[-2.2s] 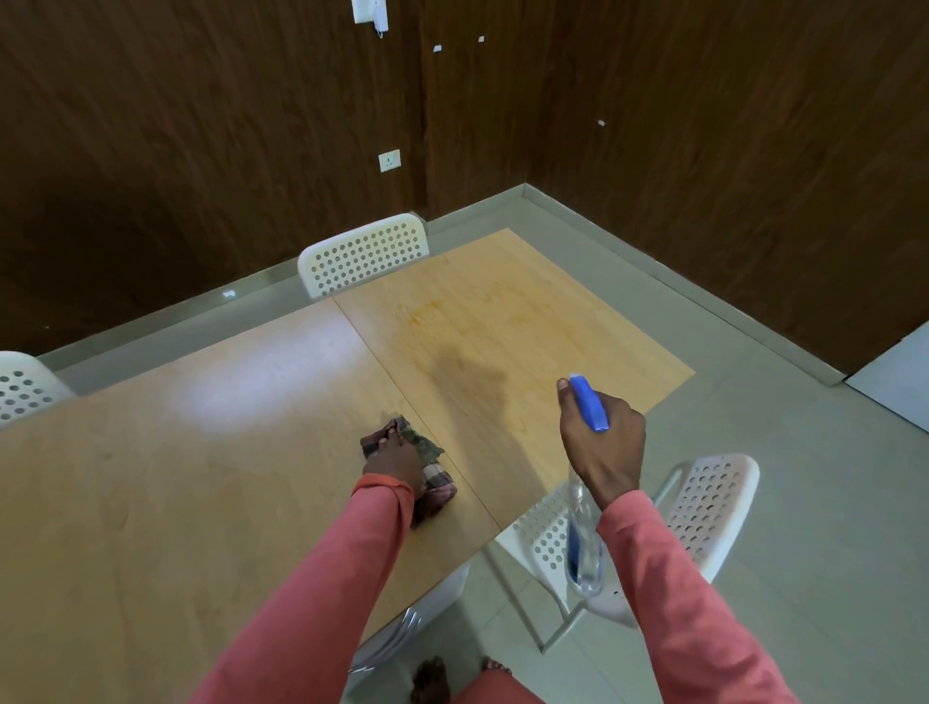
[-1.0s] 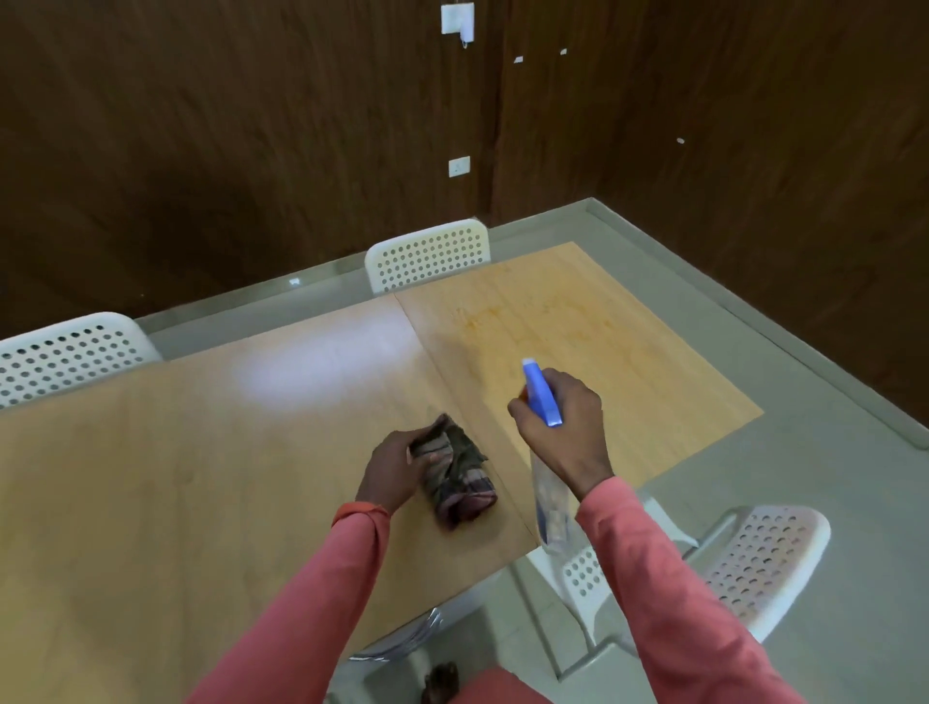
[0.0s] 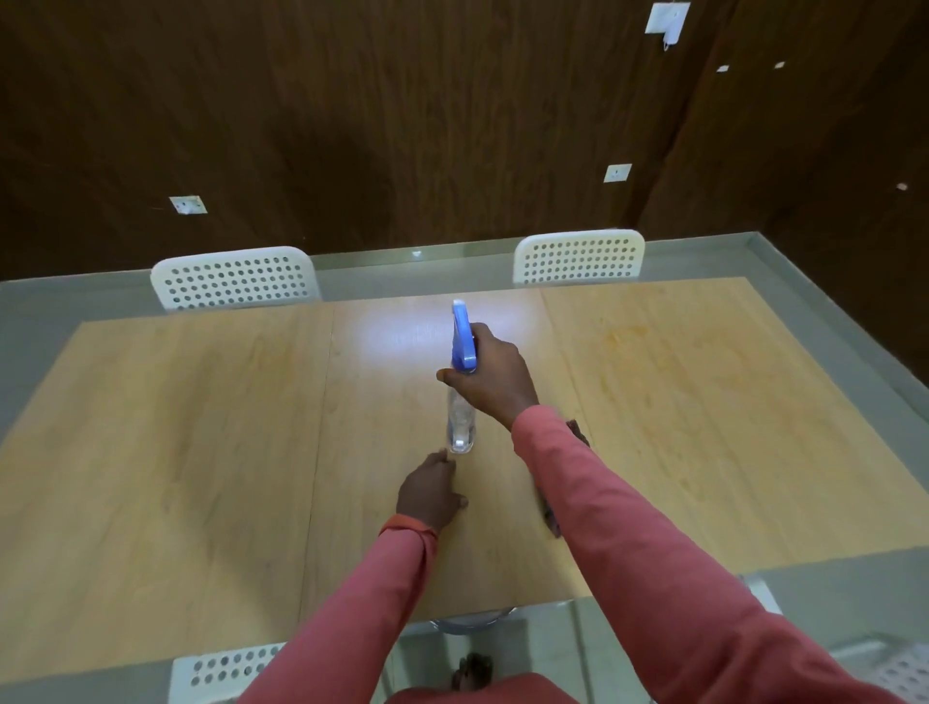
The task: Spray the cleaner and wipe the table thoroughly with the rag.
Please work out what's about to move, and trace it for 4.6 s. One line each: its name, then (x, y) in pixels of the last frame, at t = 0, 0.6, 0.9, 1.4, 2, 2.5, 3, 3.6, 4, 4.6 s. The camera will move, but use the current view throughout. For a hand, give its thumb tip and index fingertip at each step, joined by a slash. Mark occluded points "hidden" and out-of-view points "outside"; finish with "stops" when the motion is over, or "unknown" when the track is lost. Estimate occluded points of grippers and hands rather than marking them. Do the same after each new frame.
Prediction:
dark plaid rag: (552, 501) (569, 467) (633, 438) (675, 374) (618, 302) (643, 296) (642, 308) (653, 302) (649, 354) (664, 335)
left hand: (465, 498)/(451, 461) (491, 477)/(509, 444) (538, 416)/(542, 383) (572, 377)/(541, 307) (575, 374)/(541, 306) (574, 373)/(540, 305) (556, 382)/(523, 320) stops
right hand: (439, 376)/(463, 337) (530, 458)/(546, 426) (607, 427)/(616, 403) (661, 362)/(659, 356) (599, 304)/(606, 285) (627, 292)/(632, 275) (624, 306)/(629, 289) (636, 298)/(642, 282) (638, 352)/(635, 336) (651, 326)/(653, 317)

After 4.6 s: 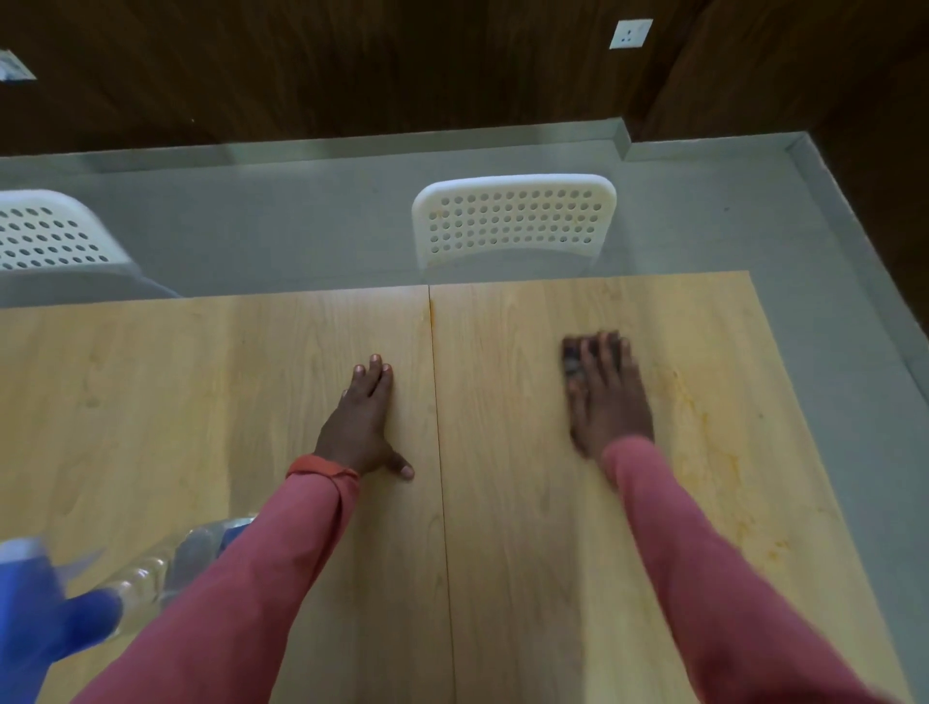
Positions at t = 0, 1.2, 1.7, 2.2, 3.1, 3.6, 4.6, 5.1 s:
dark plaid rag: (597, 389) (653, 405) (738, 424) (710, 408) (636, 320) (664, 320) (681, 330) (651, 347)
left hand: (413, 472)/(380, 360) (495, 442)/(476, 348) (572, 414)/(566, 319) (570, 412)/(567, 319) (572, 411)/(571, 318) (570, 410)/(570, 318) (567, 412)/(554, 322) (516, 428)/(500, 336)
right hand: (578, 374)/(592, 346) (633, 390)/(651, 365) (721, 402)/(745, 375) (695, 402)/(707, 372) (622, 316)/(634, 282) (656, 309)/(671, 282) (663, 318)/(680, 289) (636, 336)/(647, 304)

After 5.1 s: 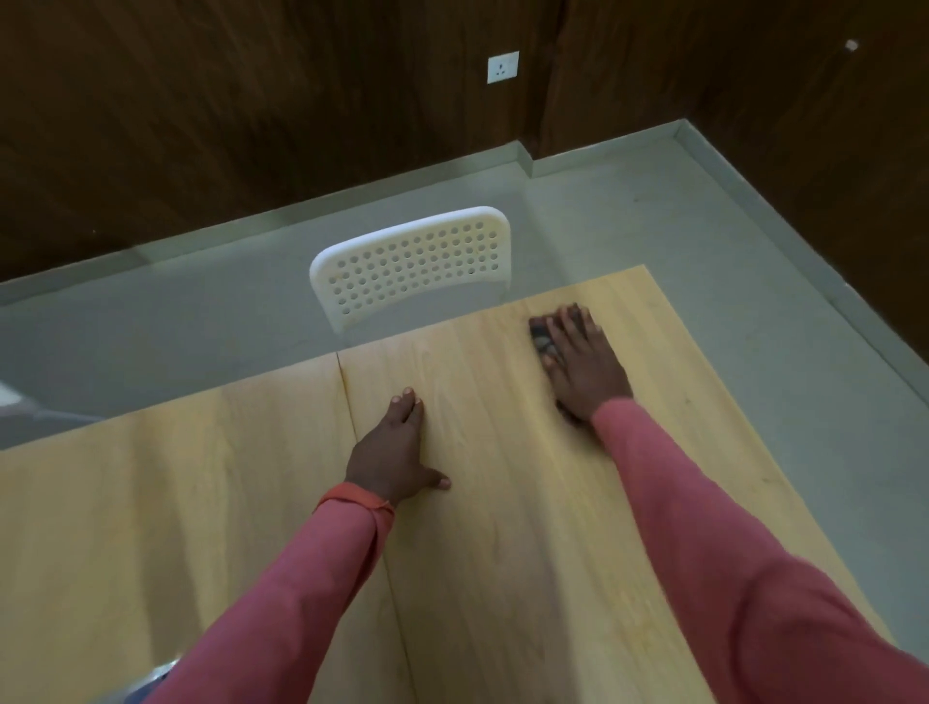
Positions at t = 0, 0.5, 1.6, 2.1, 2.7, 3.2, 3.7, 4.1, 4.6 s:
dark plaid rag: (568, 361) (567, 506) (824, 656) (756, 681) (835, 655) (754, 662) (703, 655) (682, 473) (731, 537)
left hand: (449, 480)/(415, 388) (499, 527)/(472, 430) (569, 580)/(573, 478) (569, 582)/(573, 479) (569, 584)/(575, 480) (569, 584)/(573, 480) (571, 585)/(575, 480) (569, 581)/(575, 479) (559, 584)/(561, 493)
right hand: (549, 355)/(555, 320) (550, 517)/(553, 466) (804, 638)/(834, 596) (740, 682)/(761, 629) (810, 631)/(838, 586) (734, 661)/(743, 602) (686, 668)/(688, 605) (663, 474)/(677, 431) (706, 527)/(727, 484)

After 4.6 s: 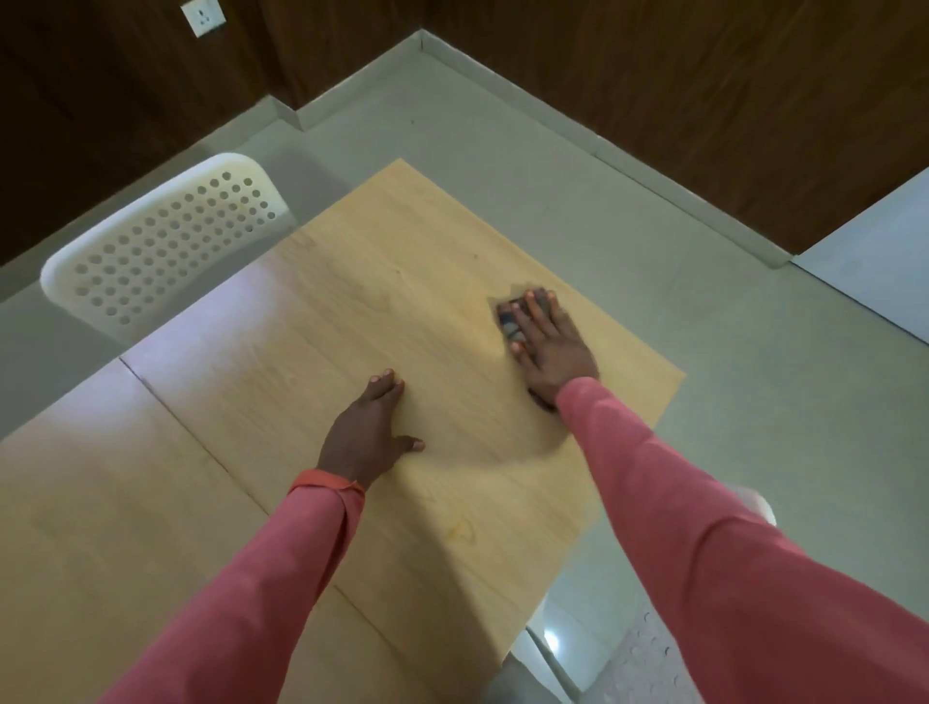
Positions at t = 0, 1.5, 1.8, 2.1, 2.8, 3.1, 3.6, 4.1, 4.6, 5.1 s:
dark plaid rag: (534, 340) (450, 621) (492, 486) (473, 590) (433, 453) (337, 599) (284, 442) (314, 377) (383, 422) (374, 561)
left hand: (422, 441)/(396, 373) (338, 651)/(286, 580) (339, 650)/(288, 579) (339, 649)/(289, 579) (295, 633)/(204, 562) stops
right hand: (514, 341)/(519, 303) (462, 630)/(428, 580) (466, 474)/(464, 421) (487, 595)/(447, 561) (410, 442)/(405, 393) (353, 605)/(314, 564) (275, 443)/(257, 397) (298, 371)/(287, 329) (376, 428)/(357, 389) (390, 575)/(354, 539)

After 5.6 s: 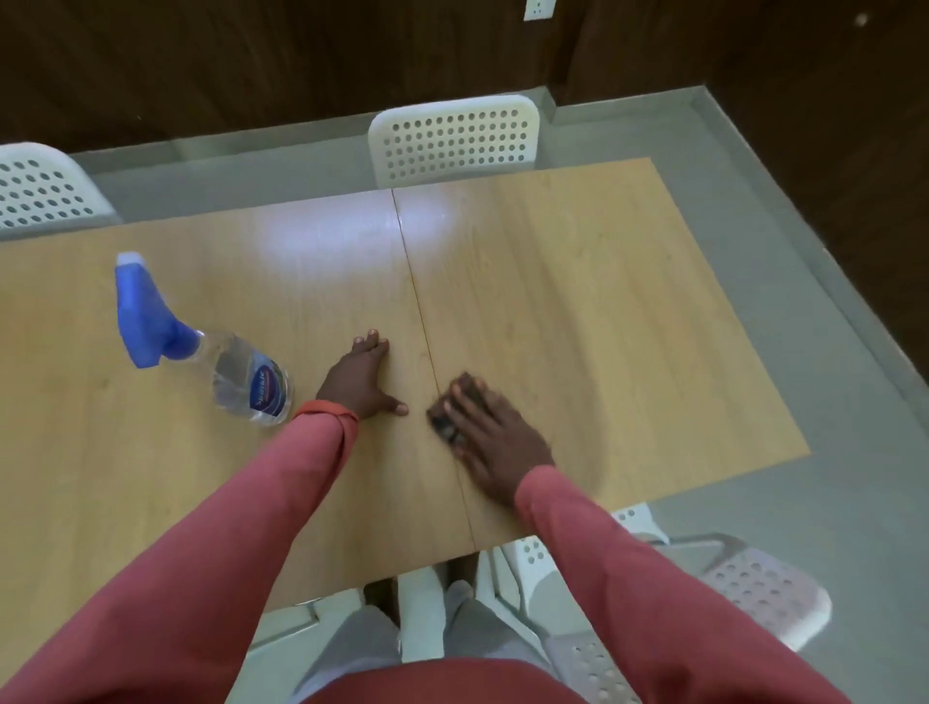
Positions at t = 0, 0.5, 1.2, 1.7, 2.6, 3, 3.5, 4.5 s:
clear spray bottle with blue nozzle: (213, 357) (213, 357) (213, 357) (213, 357) (256, 514) (278, 552) (333, 571) outside
dark plaid rag: (467, 422) (520, 412) (486, 439) (499, 458) stops
left hand: (406, 411)/(379, 337) (393, 455)/(385, 397) (389, 460)/(381, 405) (289, 490)/(275, 441) (221, 517)/(163, 460) (219, 517)/(161, 462) (221, 515)/(161, 463) (214, 577)/(189, 538)
right hand: (462, 439)/(454, 397) (504, 408)/(519, 370) (465, 445)/(480, 401) (249, 424)/(292, 355) (183, 387)/(198, 427) (234, 429)/(250, 486) (311, 433)/(330, 485) (207, 652)/(282, 665)

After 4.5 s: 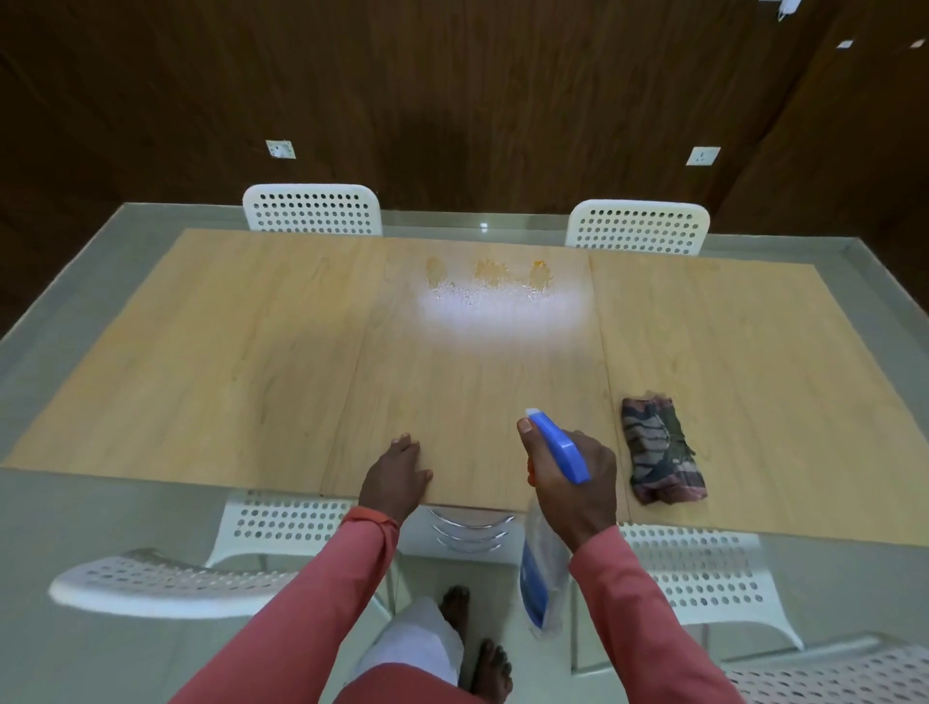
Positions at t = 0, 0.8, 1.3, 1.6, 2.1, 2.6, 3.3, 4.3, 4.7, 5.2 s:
clear spray bottle with blue nozzle: (546, 530) (528, 602) (443, 641) (450, 648) (451, 684) (394, 683) (418, 659) (247, 375) (251, 371) (258, 365)
left hand: (427, 465)/(413, 435) (417, 472)/(414, 446) (392, 482)/(399, 483) (391, 484)/(400, 479) (397, 489)/(398, 483) (349, 512)/(364, 509) (346, 499)/(360, 506) (285, 501)/(306, 464) (285, 496)/(307, 463) (389, 468)/(399, 459)
right hand: (528, 422)/(540, 474) (545, 482)/(544, 542) (436, 516)/(453, 571) (466, 514)/(471, 575) (482, 532)/(489, 593) (382, 526)/(410, 588) (423, 520)/(442, 576) (202, 350)/(238, 320) (206, 358)/(243, 320) (442, 457)/(467, 434)

